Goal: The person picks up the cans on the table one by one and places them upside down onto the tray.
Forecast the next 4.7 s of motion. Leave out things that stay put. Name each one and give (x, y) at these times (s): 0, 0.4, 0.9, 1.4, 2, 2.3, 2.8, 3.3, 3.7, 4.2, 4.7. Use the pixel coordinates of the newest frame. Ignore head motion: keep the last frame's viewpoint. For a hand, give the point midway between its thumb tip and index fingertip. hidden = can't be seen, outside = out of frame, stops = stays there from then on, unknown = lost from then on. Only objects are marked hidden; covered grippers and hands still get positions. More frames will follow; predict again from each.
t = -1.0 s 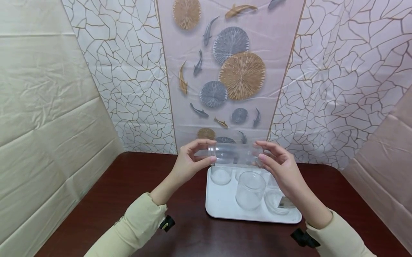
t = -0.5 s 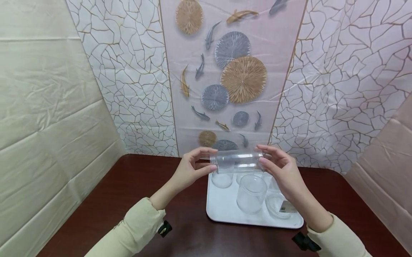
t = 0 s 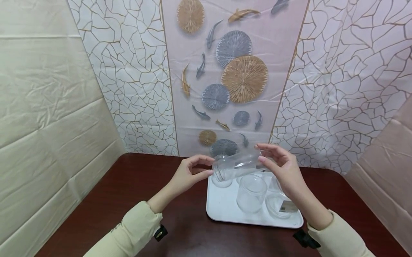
tall narrow clear plastic can: (237, 164) (238, 168) (242, 170) (244, 171) (242, 173) (239, 173) (235, 176) (229, 178) (226, 178) (224, 179) (222, 181)
left hand: (217, 166) (214, 170) (212, 172) (213, 185) (216, 193) (215, 193) (215, 197) (214, 198) unknown
right hand: (261, 152) (259, 153) (258, 154) (255, 154) (252, 155) (249, 156) (244, 160) (235, 161) (228, 164) (224, 166) (222, 168)

